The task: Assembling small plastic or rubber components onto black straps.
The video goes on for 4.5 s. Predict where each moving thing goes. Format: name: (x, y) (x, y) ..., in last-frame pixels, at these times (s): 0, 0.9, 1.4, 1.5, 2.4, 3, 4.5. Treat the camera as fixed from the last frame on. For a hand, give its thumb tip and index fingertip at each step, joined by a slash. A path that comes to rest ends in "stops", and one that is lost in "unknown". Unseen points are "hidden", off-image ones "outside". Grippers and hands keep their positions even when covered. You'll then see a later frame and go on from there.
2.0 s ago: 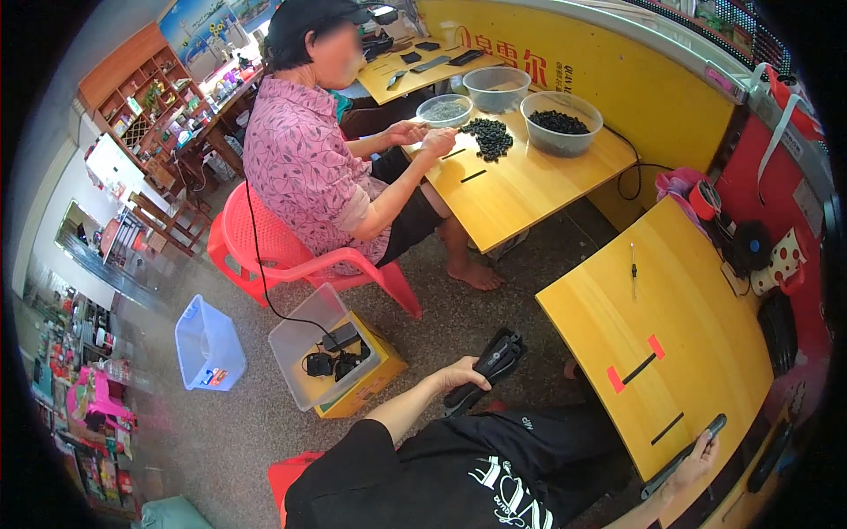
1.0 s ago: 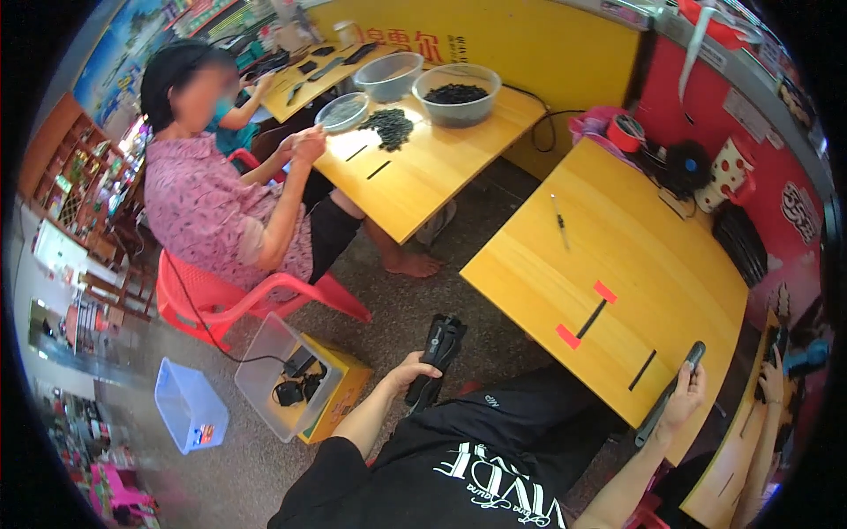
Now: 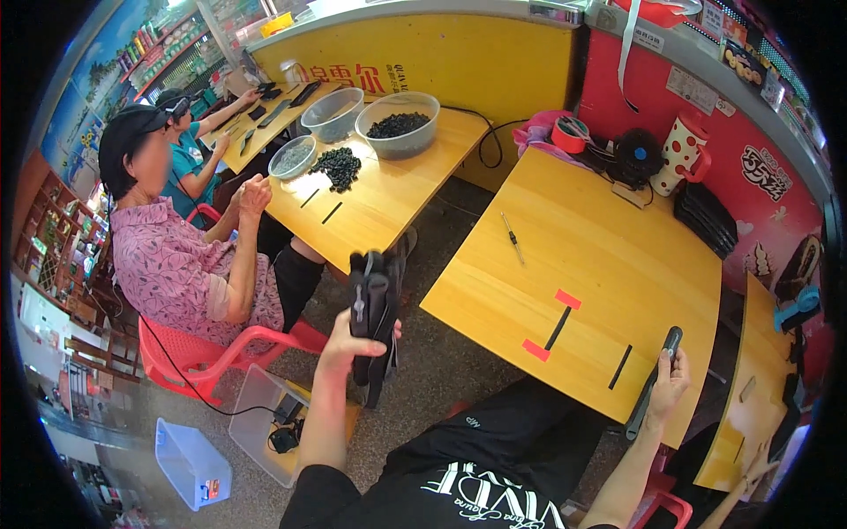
bundle of black straps: (375, 321) (411, 196) stops
black strap: (652, 384) (650, 384) (649, 389) (653, 384) (592, 451) (573, 462) (502, 481)
left hand: (380, 352)/(390, 314) (417, 210)/(391, 170) (451, 197)/(429, 157) (475, 240)/(468, 229) (598, 464)/(607, 453) (563, 476)/(581, 466) (546, 467)/(593, 455)
right hand: (665, 352)/(666, 346) (662, 358)/(665, 349) (664, 358)/(667, 352) (674, 355)/(672, 350) (571, 468)/(570, 450) (547, 470)/(548, 461) (562, 490)/(541, 497)

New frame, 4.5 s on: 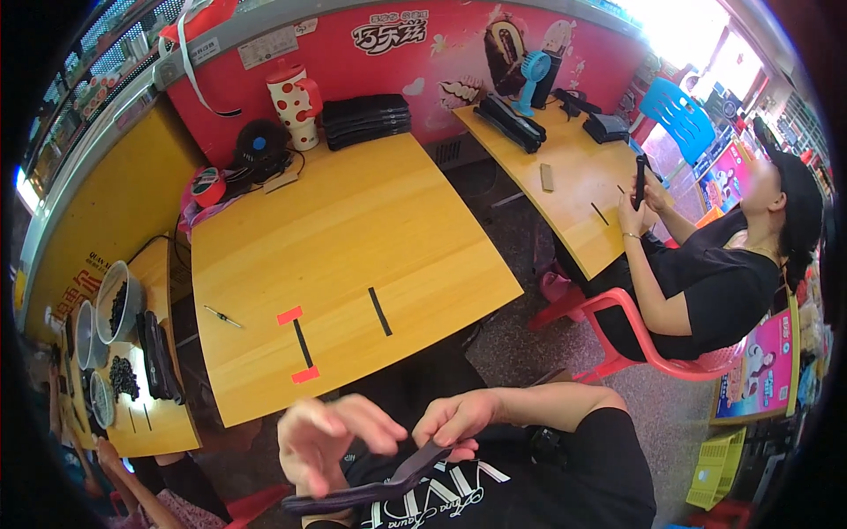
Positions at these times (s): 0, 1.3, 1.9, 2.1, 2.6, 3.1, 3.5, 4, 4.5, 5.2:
black strap: (384, 488) (370, 412) (382, 413) (382, 409) (360, 425) (313, 439) (330, 435) (406, 400) (365, 399) (366, 402)
small screwdriver: (224, 317) (224, 317) (224, 317) (224, 317) (224, 317) (251, 329) (285, 342) hidden hidden (380, 389)
left hand: (315, 488)/(341, 447) (348, 423)/(329, 416) (393, 425)/(401, 422) (392, 421)/(398, 422) (377, 434)/(381, 429) (311, 432)/(322, 413) (320, 424)/(340, 407) (414, 414)/(405, 397) (329, 413)/(321, 396) (362, 396)/(380, 392)
right hand: (437, 447)/(440, 460) (423, 411)/(423, 399) (389, 400)/(381, 398) (387, 413)/(376, 403) (367, 424)/(363, 416) (227, 313)/(223, 305) (296, 342)/(292, 342) (407, 401)/(406, 386) (443, 405)/(444, 385) (398, 389)/(380, 384)

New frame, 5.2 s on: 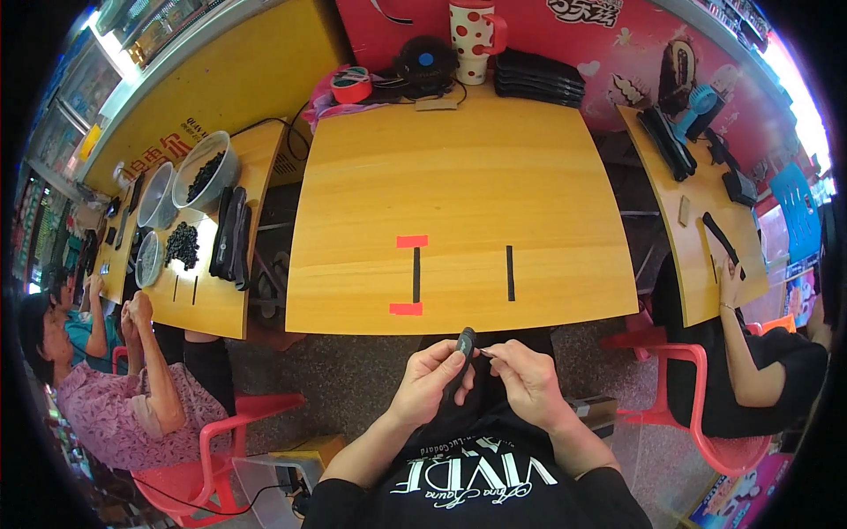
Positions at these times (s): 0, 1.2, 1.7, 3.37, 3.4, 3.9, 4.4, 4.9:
black strap: (461, 360) (467, 334) (463, 344) (479, 339) (479, 339) (485, 345) (484, 351) (479, 375)
small screwdriver: (487, 353) (504, 336) (487, 332) hidden hidden hidden (557, 338) (559, 339)
left hand: (460, 352)/(478, 354) (466, 346)/(476, 342) (459, 325)/(484, 328) (482, 356)/(483, 346) (480, 356)/(481, 346) (479, 355)/(481, 340) (473, 365)/(481, 340) (479, 360)/(503, 348)
right hand: (499, 359)/(488, 348) (517, 350)/(512, 339) (501, 346)/(493, 334) (495, 345)/(492, 350) (493, 343)/(491, 349) (484, 352)/(497, 361) (492, 357)/(502, 372) (488, 368)/(489, 365)

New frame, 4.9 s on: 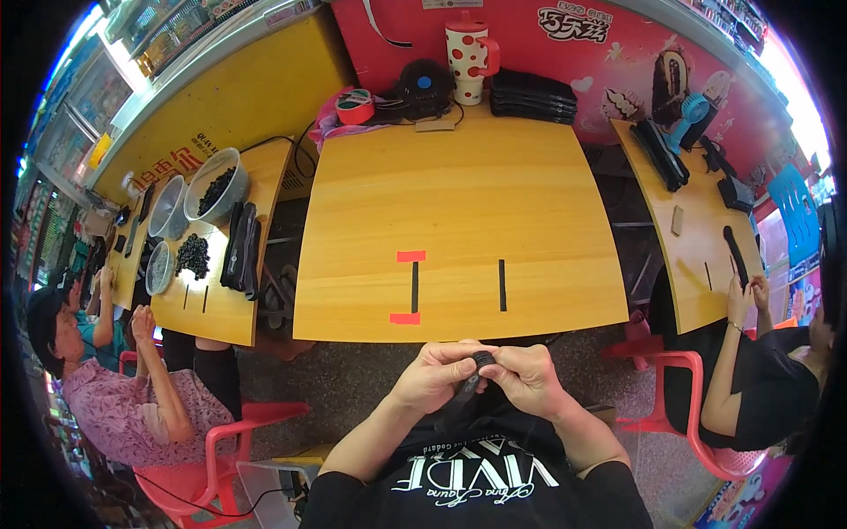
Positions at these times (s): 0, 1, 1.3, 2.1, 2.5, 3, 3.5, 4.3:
black strap: (471, 377) (439, 382) (445, 385) (448, 383) (450, 376) stops
small screwdriver: (545, 344) (487, 362) (470, 366) (471, 357) (471, 360) hidden hidden hidden
left hand: (471, 363)/(494, 353) (433, 369)/(446, 378) (438, 351)/(461, 349) (440, 351)/(465, 350) (443, 353)/(462, 348) (456, 364)/(473, 363) (443, 341)/(462, 340) (450, 350)/(470, 347)
right hand: (480, 371)/(481, 369) (661, 359)/(662, 382) (478, 369)/(476, 369) (478, 361)/(480, 361) (473, 366)/(482, 367) (469, 371)/(491, 369) (469, 364)/(499, 347) (464, 364)/(495, 350)

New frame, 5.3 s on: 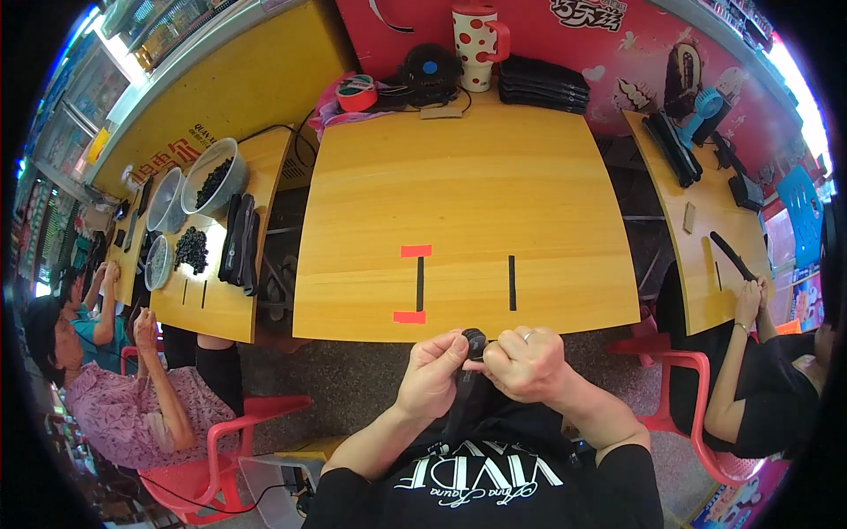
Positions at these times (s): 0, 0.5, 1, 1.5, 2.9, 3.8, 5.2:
black strap: (467, 377) (418, 320) (362, 232) (412, 254) (364, 230) (364, 230) (420, 334)
black strap: hidden hidden hidden hidden (534, 300) (503, 161) (501, 155)
small screwdriver: hidden hidden (559, 418) (515, 286) hidden hidden (525, 267)
left hand: (463, 338)/(479, 346) (377, 259)/(399, 258) (320, 182)/(341, 183) (378, 194)/(405, 199) (501, 274)/(518, 274) (507, 199)/(506, 180) (418, 289)/(439, 271)
right hand: (472, 365)/(505, 364) (463, 438)/(502, 428) (477, 463)/(521, 451) (471, 307)/(484, 258) (542, 240)/(555, 235) (488, 130)/(497, 121) (534, 277)/(530, 270)

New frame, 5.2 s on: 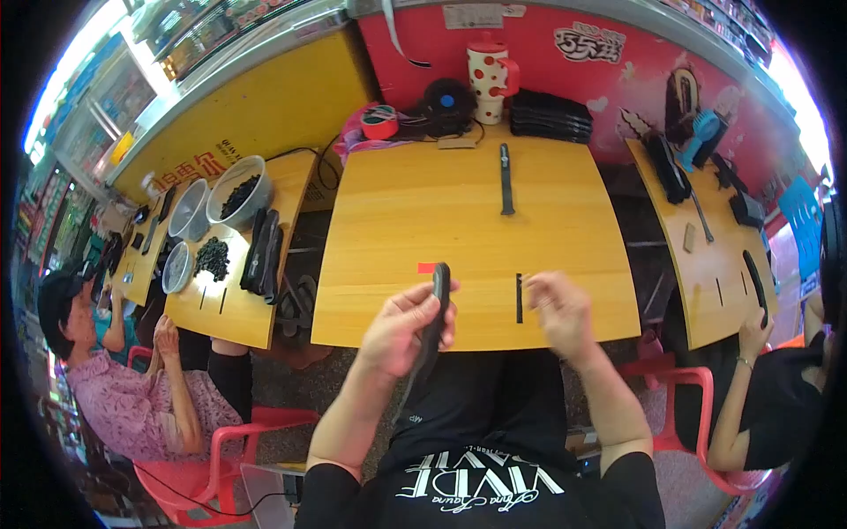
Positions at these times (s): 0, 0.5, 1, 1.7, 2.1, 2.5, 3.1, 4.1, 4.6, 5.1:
black strap: (431, 337) (468, 362) (470, 361) (468, 338) (478, 342) (483, 356) (487, 351) (465, 366) (471, 346) (479, 349)
small screwdriver: (528, 280) (493, 323) (496, 324) (491, 337) hidden hidden hidden (492, 339) (491, 345) hidden
left hand: (432, 296)/(451, 281) (471, 337)/(489, 321) (476, 337)/(493, 319) (474, 344)/(480, 322) (477, 354)/(486, 337) (469, 364)/(482, 347) (480, 350)/(491, 347) (472, 349)/(485, 336) (474, 352)/(483, 341) (475, 355)/(481, 336)
right hand: (537, 289)/(533, 283) (496, 331)/(495, 327) (501, 333)/(497, 328) (498, 345)/(494, 345) (497, 347)/(496, 336) (490, 357)/(490, 335) (502, 365)/(518, 343) (496, 343)/(495, 339) (494, 349)/(495, 344) (489, 358)/(503, 358)

